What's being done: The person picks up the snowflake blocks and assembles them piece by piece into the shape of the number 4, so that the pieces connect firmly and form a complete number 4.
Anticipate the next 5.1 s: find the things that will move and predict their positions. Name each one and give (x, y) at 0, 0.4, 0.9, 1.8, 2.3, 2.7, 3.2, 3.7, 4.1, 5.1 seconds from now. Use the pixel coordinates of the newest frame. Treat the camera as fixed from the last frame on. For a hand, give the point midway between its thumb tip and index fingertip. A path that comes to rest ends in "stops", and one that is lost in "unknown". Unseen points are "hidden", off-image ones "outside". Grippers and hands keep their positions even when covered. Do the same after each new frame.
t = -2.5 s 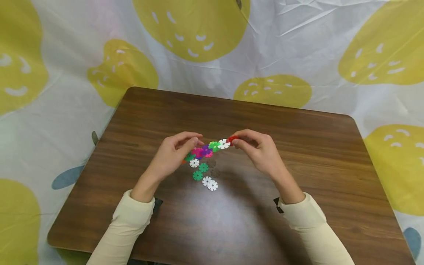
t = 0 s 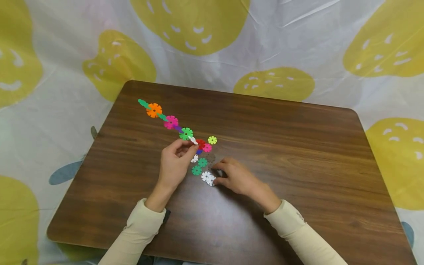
multicolored snowflake block assembly: (179, 129) (179, 130) (178, 129) (182, 131) (187, 132) (190, 135) (194, 137) (197, 137) (191, 137) (186, 137)
white snowflake block: (211, 180) (211, 179) (213, 180) (219, 159) (220, 146) (215, 141) (213, 142) (210, 143) (206, 142) (204, 142)
left hand: (201, 145) (200, 146) (200, 146) (202, 148) (206, 149) (208, 149) (209, 148) (209, 149) (204, 147) (202, 148)
right hand: (215, 172) (213, 177) (218, 177) (222, 159) (222, 143) (218, 138) (216, 138) (213, 141) (211, 138) (221, 156)

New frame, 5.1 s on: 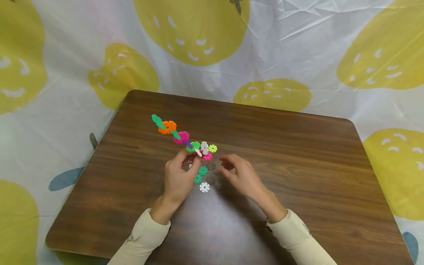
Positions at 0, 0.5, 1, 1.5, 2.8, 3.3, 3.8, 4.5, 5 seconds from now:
multicolored snowflake block assembly: (187, 144) (189, 144) (188, 143) (191, 144) (190, 145) (194, 147) (197, 147) stops
white snowflake block: (205, 148) (205, 148) (205, 147) (207, 149) (207, 151) (209, 153) (212, 155) stops
brown snowflake block: (211, 180) (211, 180) (211, 180) (211, 178) (217, 160) (222, 150) (219, 148) (215, 146) (214, 146)
left hand: (203, 154) (203, 154) (203, 154) (206, 155) (204, 156) (207, 157) stops
right hand: (221, 162) (217, 166) (215, 170) (214, 175) (219, 159) (225, 149) (223, 147) (220, 146) (218, 146)

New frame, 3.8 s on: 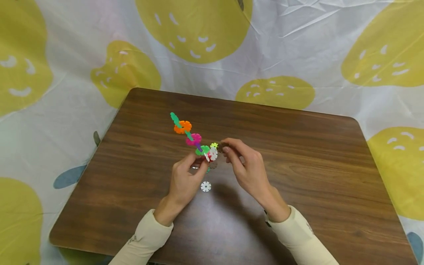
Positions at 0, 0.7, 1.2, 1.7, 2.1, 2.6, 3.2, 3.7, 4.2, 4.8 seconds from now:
multicolored snowflake block assembly: (199, 146) (201, 147) (200, 147) (201, 145) (194, 144) (190, 136) (187, 139) stops
white snowflake block: (213, 154) (214, 155) (214, 156) (214, 156) (211, 153) (209, 149) (207, 151) stops
brown snowflake block: (221, 148) (218, 146) (217, 146) (215, 147) (211, 144) stops
right hand: (225, 146) (221, 145) (220, 145) (219, 146) (216, 144) (215, 140) (213, 143) (222, 142) (221, 152) (214, 168)

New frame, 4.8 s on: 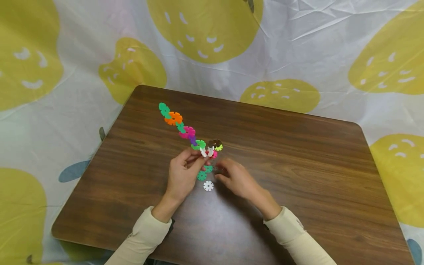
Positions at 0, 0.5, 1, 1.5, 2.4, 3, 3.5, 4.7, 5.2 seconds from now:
multicolored snowflake block assembly: (193, 140) (194, 141) (196, 142) (195, 143) (195, 143) (193, 142) (195, 142) (197, 145) (201, 147)
white snowflake block: (209, 185) (209, 185) (209, 187) (211, 181) (214, 167) (218, 159) (226, 148) (231, 144) (229, 142)
right hand: (218, 169) (214, 176) (211, 182) (216, 178) (218, 166) (221, 158) (228, 147) (234, 142) (233, 140)

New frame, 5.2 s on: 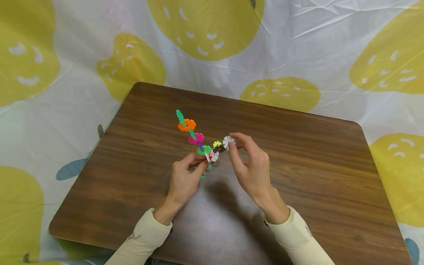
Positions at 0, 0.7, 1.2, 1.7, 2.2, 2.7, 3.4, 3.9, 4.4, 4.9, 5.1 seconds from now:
multicolored snowflake block assembly: (200, 146) (203, 149) (201, 144) (197, 151) (190, 151) (186, 151) stops
white snowflake block: (215, 156) (215, 156) (214, 155) (212, 155) (203, 155) hidden hidden hidden hidden hidden hidden
brown snowflake block: (219, 148) (219, 148) (219, 148) (216, 148) (209, 151) (203, 150) stops
white snowflake block: (229, 143) (225, 142) (224, 143) (222, 143) (215, 146) (211, 145) stops
left hand: (210, 160) (211, 159) (210, 157) (213, 152) (209, 153) (204, 152) stops
right hand: (232, 140) (227, 141) (228, 141) (226, 140) (219, 142) (238, 132) (229, 144) (220, 157) (218, 161) (221, 163) (223, 162)

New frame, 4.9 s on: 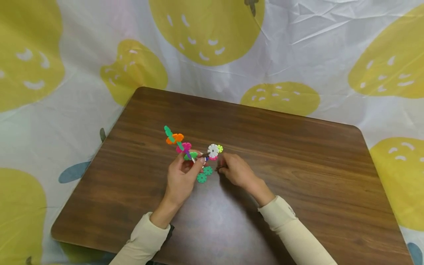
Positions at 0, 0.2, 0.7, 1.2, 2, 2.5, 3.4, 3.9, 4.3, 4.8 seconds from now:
multicolored snowflake block assembly: (188, 154) (188, 154) (190, 154) (190, 154) (189, 154) (191, 155) (194, 156) (198, 154) (202, 150) (200, 150)
brown snowflake block: (204, 155) (204, 155) (205, 156) (204, 156) (204, 157) (205, 157) (208, 159) (213, 160) (216, 155) (215, 154)
white snowflake block: (213, 150) (212, 150) (214, 151) (213, 151) (212, 152) (214, 153) (217, 155) (222, 156) (225, 152) (223, 151)
brown snowflake block: (219, 166) (220, 167) (225, 160) (223, 159) (223, 154) (225, 152) (226, 148) (229, 149) (233, 146) (228, 146)
left hand: (205, 156) (205, 156) (207, 157) (206, 157) (205, 158) (207, 159) (209, 160) (213, 160) (217, 155) (216, 153)
right hand: (222, 166) (224, 165) (226, 159) (224, 158) (227, 152) (229, 150) (230, 147) (230, 148) (235, 145) (231, 144)

